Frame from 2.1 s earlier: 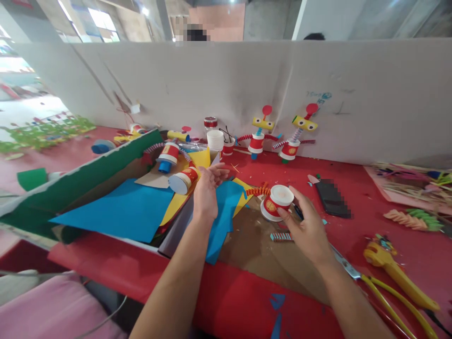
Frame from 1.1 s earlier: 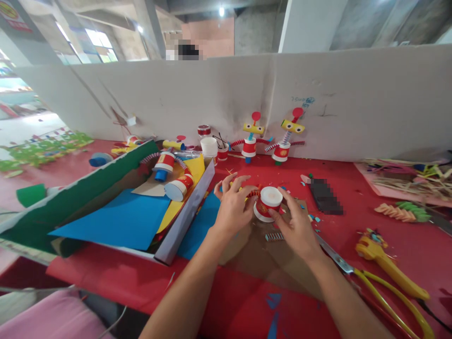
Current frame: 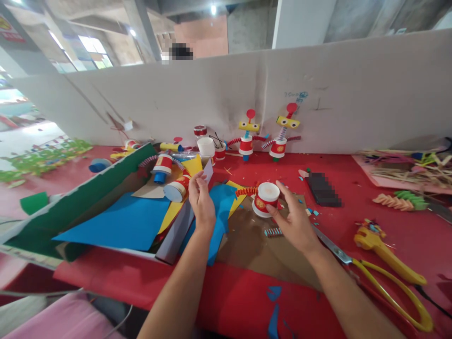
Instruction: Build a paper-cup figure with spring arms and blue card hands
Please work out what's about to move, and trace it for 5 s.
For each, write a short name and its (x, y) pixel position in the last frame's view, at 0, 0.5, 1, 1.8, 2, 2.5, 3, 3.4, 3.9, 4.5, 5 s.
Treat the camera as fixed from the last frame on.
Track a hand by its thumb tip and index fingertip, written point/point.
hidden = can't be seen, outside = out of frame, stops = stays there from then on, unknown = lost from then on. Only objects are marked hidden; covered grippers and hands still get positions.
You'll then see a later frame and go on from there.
red and white paper cup figure with orange spring arm: (266, 200) (242, 207) (226, 229) (258, 199) stops
yellow hot glue gun: (380, 248) (380, 248) (380, 248) (380, 248) (380, 248) (380, 248) (376, 243) (377, 243) (350, 218) (335, 213) (332, 212)
left hand: (199, 177)/(205, 173) (207, 176)/(216, 173) (195, 173)/(217, 171) (243, 194)/(238, 208) (265, 214)/(251, 197) (269, 211)/(260, 193) stops
right hand: (268, 206)/(276, 181) (287, 227)/(281, 221) (244, 231)/(229, 206) (263, 213)/(258, 194) (265, 213)/(260, 193) (319, 216)/(315, 202) (370, 244)/(371, 235) (381, 249)/(376, 247) (339, 221)/(322, 230) (318, 212)/(308, 226) (317, 213)/(308, 225)

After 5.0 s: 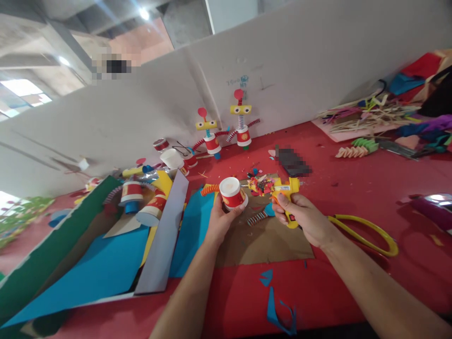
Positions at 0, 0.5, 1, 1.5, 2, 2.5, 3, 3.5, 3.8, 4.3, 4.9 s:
striped spring arm with blue card hand: (259, 217) (259, 217) (259, 217) (259, 217) (259, 217) (259, 217) (257, 219) (266, 185) (261, 184) (256, 185) (257, 182)
yellow hot glue gun: (281, 190) (282, 190) (283, 191) (283, 191) (283, 190) (302, 185) (325, 197) stops
right hand: (276, 193)/(277, 206) (275, 194)/(278, 207) (276, 194)/(279, 208) (274, 196)/(278, 208) (274, 195)/(279, 208) (296, 194)/(301, 196) (266, 221)/(258, 213) (256, 188)/(252, 184) (250, 185)/(246, 181) (246, 185)/(242, 183) (308, 152)/(289, 151)

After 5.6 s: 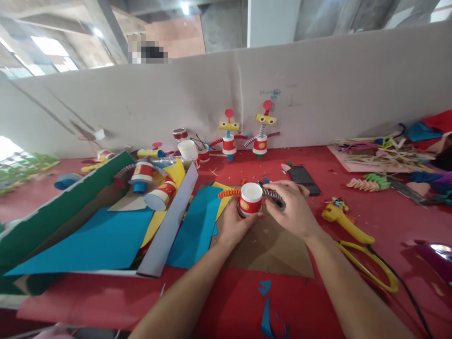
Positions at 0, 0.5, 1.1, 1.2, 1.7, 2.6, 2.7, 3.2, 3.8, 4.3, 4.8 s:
red and white paper cup figure with orange spring arm: (251, 199) (251, 199) (250, 199) (250, 199) (250, 198) (249, 198) (248, 197) (250, 199) (250, 200) (242, 192) (226, 185)
striped spring arm with blue card hand: (273, 195) (274, 196) (273, 195) (273, 195) (272, 194) (274, 191) (273, 188) (275, 192) (275, 193) (267, 182) (248, 172)
left hand: (261, 212)/(248, 200) (262, 212)/(248, 201) (258, 211)/(248, 203) (258, 211)/(248, 203) (257, 210)/(248, 204) (259, 209)/(247, 199) (260, 210)/(246, 197) (262, 214)/(245, 198) (262, 226)/(242, 197) (250, 205)/(239, 190) (233, 197)/(223, 185)
right hand: (268, 200)/(263, 189) (268, 197)/(264, 191) (265, 194)/(261, 191) (265, 194)/(261, 191) (266, 193)/(261, 191) (307, 178)/(299, 170) (333, 174)/(317, 174) (369, 180)/(364, 188) (386, 193)/(400, 192) (390, 195)/(404, 197) (238, 245)/(229, 227)

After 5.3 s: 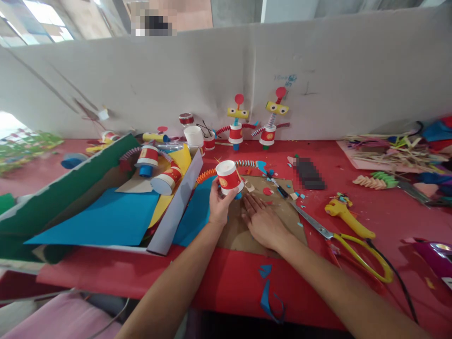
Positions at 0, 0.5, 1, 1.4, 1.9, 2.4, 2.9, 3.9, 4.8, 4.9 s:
red and white paper cup figure with orange spring arm: (229, 177) (224, 177) (229, 180) (234, 179) (246, 180) (256, 185) stops
striped spring arm with blue card hand: (249, 164) (243, 161) (251, 165) (257, 167) (273, 171) (281, 178) stops
left hand: (237, 187)/(226, 178) (231, 185)/(222, 178) (237, 188)/(226, 178) (242, 190)/(230, 179) (254, 194)/(242, 180) (262, 201)/(251, 183) (259, 209)/(247, 183) (236, 238)/(241, 244) (224, 234)/(216, 218) (223, 235)/(220, 222)
right hand: (244, 219)/(244, 202) (247, 203)/(245, 191) (243, 224)/(239, 209) (256, 218)/(255, 205) (260, 232)/(253, 218) (260, 232)/(254, 218) (273, 222)/(264, 222) (275, 225)/(270, 228) (280, 228)/(271, 224) (281, 228)/(272, 223)

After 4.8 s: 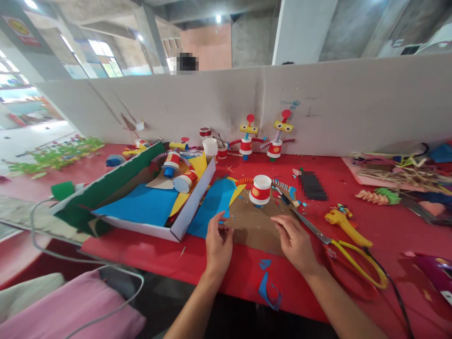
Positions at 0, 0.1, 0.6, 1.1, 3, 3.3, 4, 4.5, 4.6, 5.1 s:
red and white paper cup figure with orange spring arm: (261, 190) (261, 190) (261, 190) (261, 190) (261, 190) (261, 190) (261, 190) (260, 189) (261, 185) (255, 156)
striped spring arm with blue card hand: (283, 186) (283, 186) (283, 186) (283, 186) (283, 186) (283, 186) (283, 186) (282, 185) (282, 182) (271, 151)
curved blue card scrap: (263, 288) (263, 288) (273, 287) (221, 221) hidden hidden hidden hidden hidden hidden
left hand: (231, 227)/(225, 213) (231, 227)/(228, 216) (267, 279)/(272, 286) (224, 219)/(226, 208) (234, 211)/(243, 211) (230, 210)/(236, 210) (233, 212)/(229, 203) (269, 204)/(256, 187) (269, 197)/(258, 183) (261, 166)/(253, 158)
right hand: (280, 225)/(272, 221) (281, 225)/(273, 221) (277, 227)/(272, 223) (258, 267)/(253, 245) unknown

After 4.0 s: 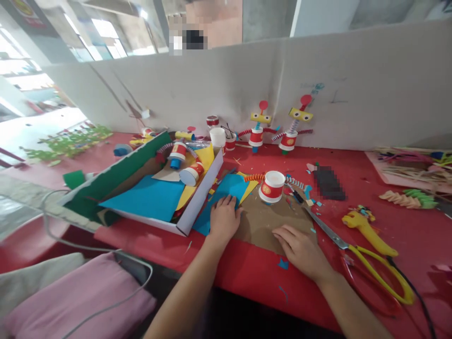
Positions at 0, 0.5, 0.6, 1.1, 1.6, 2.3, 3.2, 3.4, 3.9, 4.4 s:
red and white paper cup figure with orange spring arm: (272, 186) (271, 186) (272, 181) (266, 148) (254, 149) (260, 157) (259, 157) (259, 157) (258, 151) (257, 153)
striped spring arm with blue card hand: (297, 184) (297, 182) (298, 179) (286, 143) (270, 141) (277, 151) (278, 151) (278, 151) (278, 139) (280, 141)
small cardboard scrap with round cutout: (266, 186) (266, 186) (266, 186) (266, 186) (266, 186) (266, 186) (266, 186) (263, 191) (264, 202) (264, 202)
left hand: (240, 208)/(237, 198) (281, 202)/(267, 182) (281, 195)/(269, 179) (273, 160)/(264, 150) (263, 160)/(253, 151) (267, 167)/(255, 156) (253, 187)/(249, 178) (261, 179)/(252, 166) (266, 156)/(259, 153) (269, 160)/(260, 155)
right hand: (279, 235)/(271, 235) (277, 234)/(270, 236) (276, 234)/(270, 236) (281, 244)/(267, 237) (270, 171)/(266, 170) (281, 190)/(280, 192) (272, 188)/(271, 191) (271, 194)/(269, 198) (269, 172)/(266, 168) (266, 172)/(268, 173)

